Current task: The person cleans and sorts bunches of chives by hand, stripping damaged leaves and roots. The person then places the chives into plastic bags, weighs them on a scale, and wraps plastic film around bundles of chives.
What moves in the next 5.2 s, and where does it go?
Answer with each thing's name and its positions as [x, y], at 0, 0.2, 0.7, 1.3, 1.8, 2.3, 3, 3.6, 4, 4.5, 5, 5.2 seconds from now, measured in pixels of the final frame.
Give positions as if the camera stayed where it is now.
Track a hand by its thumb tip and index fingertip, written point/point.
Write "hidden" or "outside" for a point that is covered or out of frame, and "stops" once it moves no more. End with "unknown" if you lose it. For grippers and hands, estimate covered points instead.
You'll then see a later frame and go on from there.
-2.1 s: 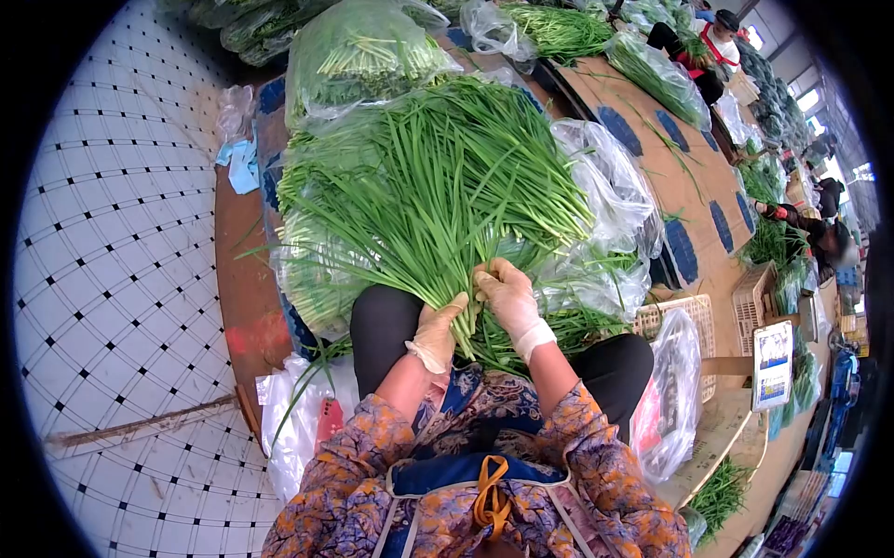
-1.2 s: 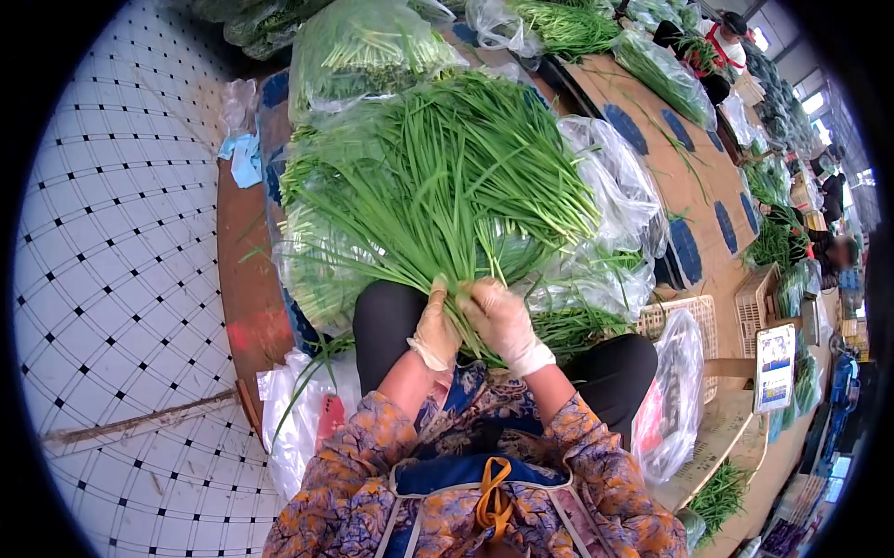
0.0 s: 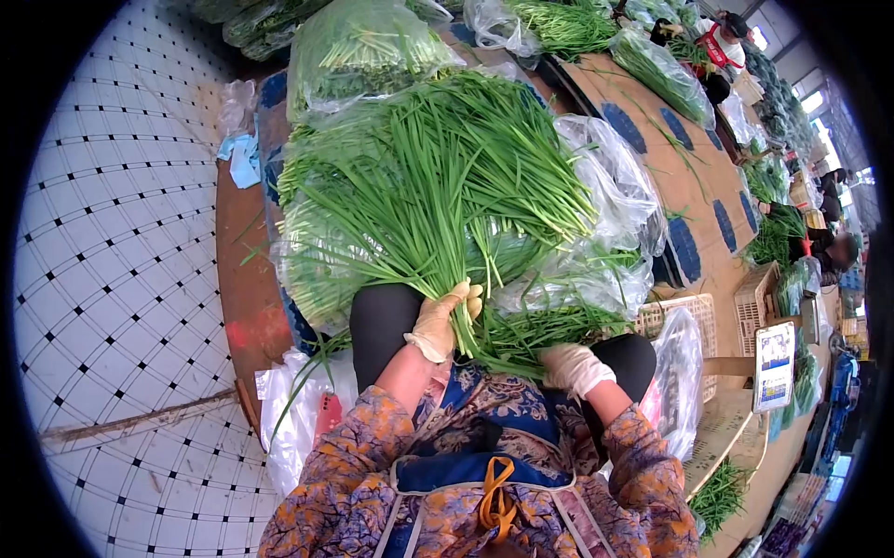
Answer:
left hand: [460, 284]/[466, 280] [464, 290]/[469, 285] [453, 289]/[462, 284] [452, 290]/[463, 282] [453, 290]/[463, 287] [455, 290]/[461, 284] [459, 290]/[454, 280] [456, 284]/[465, 278] [454, 289]/[461, 282] [451, 283]/[457, 277] [445, 279]/[460, 268] [439, 270]/[455, 262]
right hand: [544, 373]/[547, 362] [486, 271]/[496, 271] [487, 377]/[491, 369] [470, 269]/[483, 267] [483, 271]/[482, 269] [482, 279]/[485, 273] [469, 281]/[477, 275] [487, 275]/[482, 271] [459, 277]/[470, 267] [496, 307]/[491, 310] [494, 301]/[494, 310] [480, 297]/[509, 279]

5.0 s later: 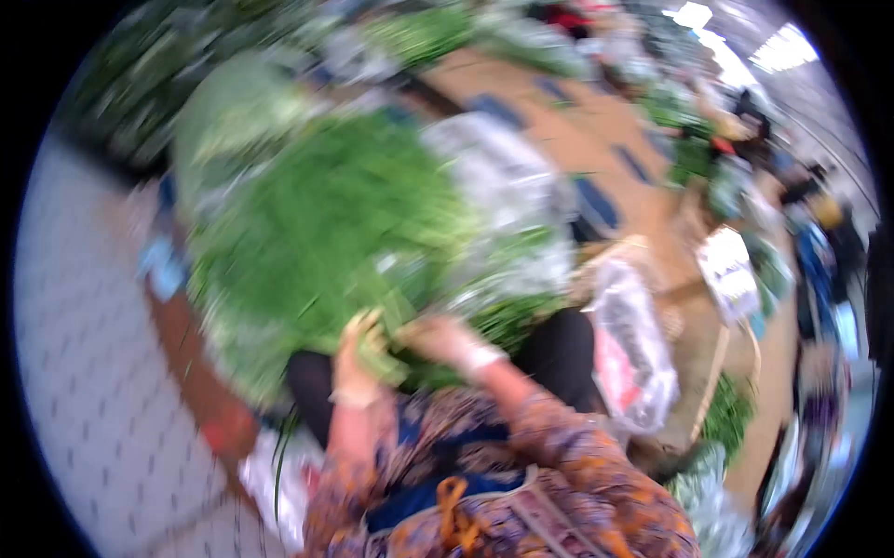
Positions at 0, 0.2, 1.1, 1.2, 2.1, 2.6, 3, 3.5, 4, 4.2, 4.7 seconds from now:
bunch of green chives: [328, 293] [314, 293] [277, 280] [280, 278] [323, 306] stops
left hand: [353, 328]/[367, 312] [346, 322]/[359, 308] [301, 328]/[315, 306] [305, 326]/[318, 301] [375, 334]/[379, 323] [393, 335]/[388, 327] [376, 334]/[379, 326] stops
right hand: [404, 333]/[411, 340] [392, 333]/[414, 306] [423, 191]/[414, 209] [476, 138]/[451, 147] [404, 331]/[414, 322] [395, 316]/[399, 319] [394, 338]/[397, 331] [438, 337]/[451, 326] [412, 311]/[413, 307] [423, 302]/[422, 300] [403, 318]/[397, 313]

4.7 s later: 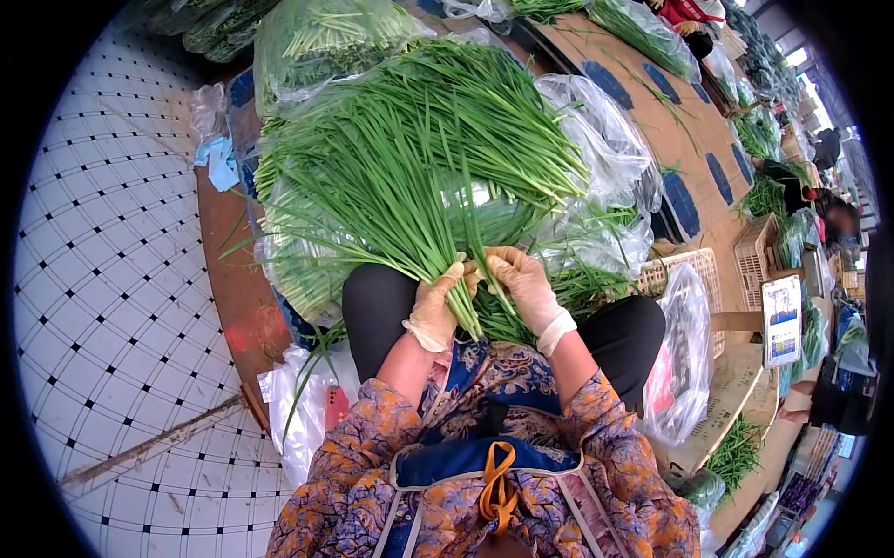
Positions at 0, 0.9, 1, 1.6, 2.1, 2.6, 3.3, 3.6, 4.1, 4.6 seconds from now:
bunch of green chives: [409, 223] [408, 224] [407, 224] [405, 217] [475, 186] [671, 254] [717, 304] [682, 301] [655, 306] [683, 330]
clear plastic bag: [680, 349] [680, 349] [680, 349] [680, 349] [680, 349] [680, 349] [680, 349] [685, 346] [703, 332] [701, 347]
left hand: [457, 267]/[462, 259] [464, 271]/[463, 260] [462, 271]/[460, 259] [463, 270]/[464, 260] [510, 277]/[504, 253] [563, 348]/[570, 307] [672, 286]/[661, 266] [681, 285]/[673, 271] [697, 267]/[695, 268] [706, 284]/[714, 253]
right hand: [494, 257]/[485, 251] [487, 276]/[485, 270] [486, 276]/[485, 268] [494, 277]/[496, 263] [491, 311]/[547, 228] [680, 281]/[668, 264] [706, 369]/[729, 348] [680, 370]/[697, 351] [666, 374]/[667, 370] [672, 380]/[669, 386]

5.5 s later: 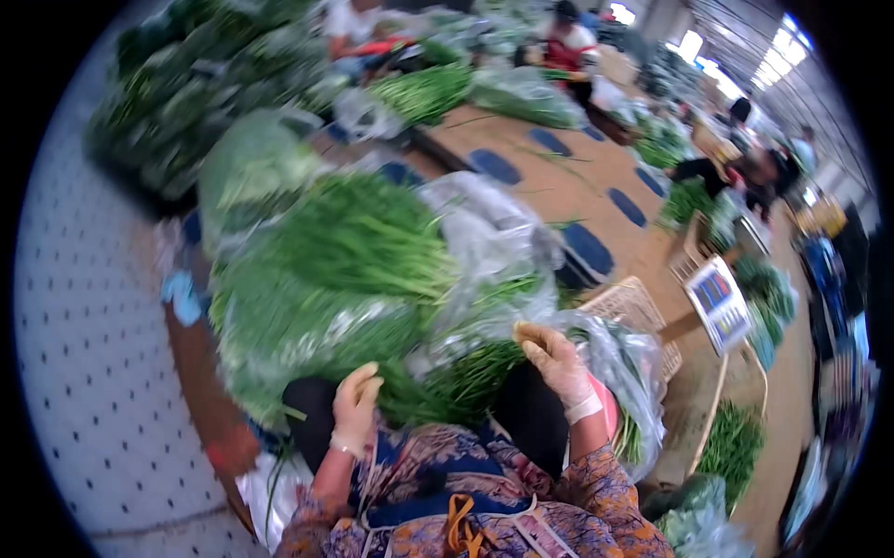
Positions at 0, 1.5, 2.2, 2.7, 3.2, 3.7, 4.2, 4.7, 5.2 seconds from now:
bunch of green chives: hidden [347, 297] [329, 323] [311, 330] [322, 329] [320, 332] [319, 339] [304, 338] [319, 335]
left hand: [375, 384]/[371, 370] [365, 344]/[374, 337] [351, 359]/[358, 360] [338, 367]/[351, 368] [347, 357]/[358, 352] [347, 367]/[348, 352] [353, 377]/[358, 372] [332, 366]/[337, 361] [355, 367]/[367, 364]
right hand: [525, 345]/[520, 326] [383, 317]/[390, 311] [400, 361]/[400, 367] [407, 371]/[432, 378] [364, 370]/[367, 378] [414, 398]/[419, 392] [354, 368]/[362, 367] [383, 382]/[401, 365] [380, 348]/[384, 361]

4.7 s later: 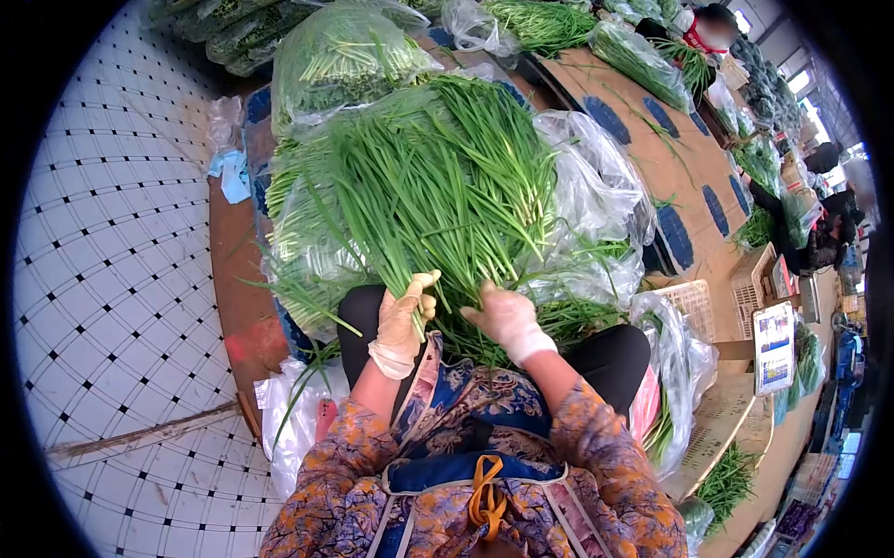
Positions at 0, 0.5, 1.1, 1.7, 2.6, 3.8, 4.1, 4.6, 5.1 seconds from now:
bunch of green chives: [391, 244] [406, 244] [392, 237] [346, 237] [385, 259] [357, 240] [360, 243] [394, 268] [345, 259]
left hand: [418, 284]/[424, 279] [441, 291]/[453, 289] [411, 284]/[433, 280] [370, 290]/[389, 265] [434, 297]/[430, 286] [389, 288]/[402, 278] [398, 291]/[407, 286] [442, 315]/[440, 301] [399, 293]/[406, 285]
right hand: [466, 314]/[488, 299] [478, 277]/[475, 291] [504, 329]/[505, 336] [440, 309]/[450, 306] [441, 306]/[444, 306] [479, 320]/[483, 313] [489, 301]/[474, 311] [449, 309]/[447, 314] [486, 348]/[494, 334]

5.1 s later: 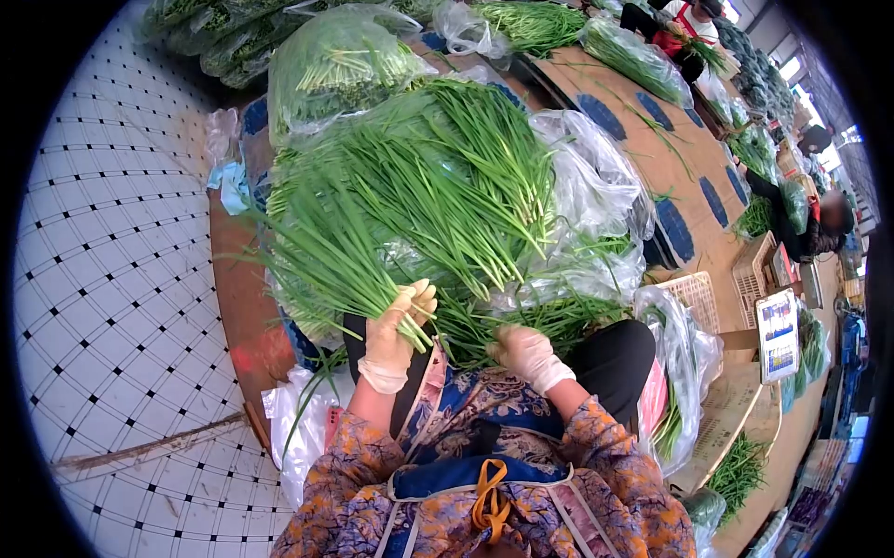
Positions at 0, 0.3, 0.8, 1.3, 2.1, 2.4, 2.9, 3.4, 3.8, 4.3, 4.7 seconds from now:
bunch of green chives: [349, 265] [357, 257] [361, 259] [347, 254] [348, 256] [384, 255] [393, 259] [394, 259] [381, 256] [383, 259] [391, 260]
left hand: [405, 296]/[411, 288] [403, 292]/[412, 282] [416, 283]/[422, 274] [398, 282]/[403, 275] [393, 276]/[400, 262] [439, 291]/[441, 277] [435, 290]/[443, 277] [437, 293]/[441, 278] [421, 290]/[429, 273] [426, 287]/[437, 279] [439, 300]/[442, 287]
right hand: [492, 348]/[499, 334] [459, 294]/[480, 274] [451, 314]/[474, 283] [458, 334]/[465, 334] [456, 258]/[451, 269] [441, 280]/[447, 271] [516, 281]/[504, 281] [477, 296]/[477, 284] [487, 247]/[475, 242] [449, 324]/[447, 306] [444, 279]/[445, 281]

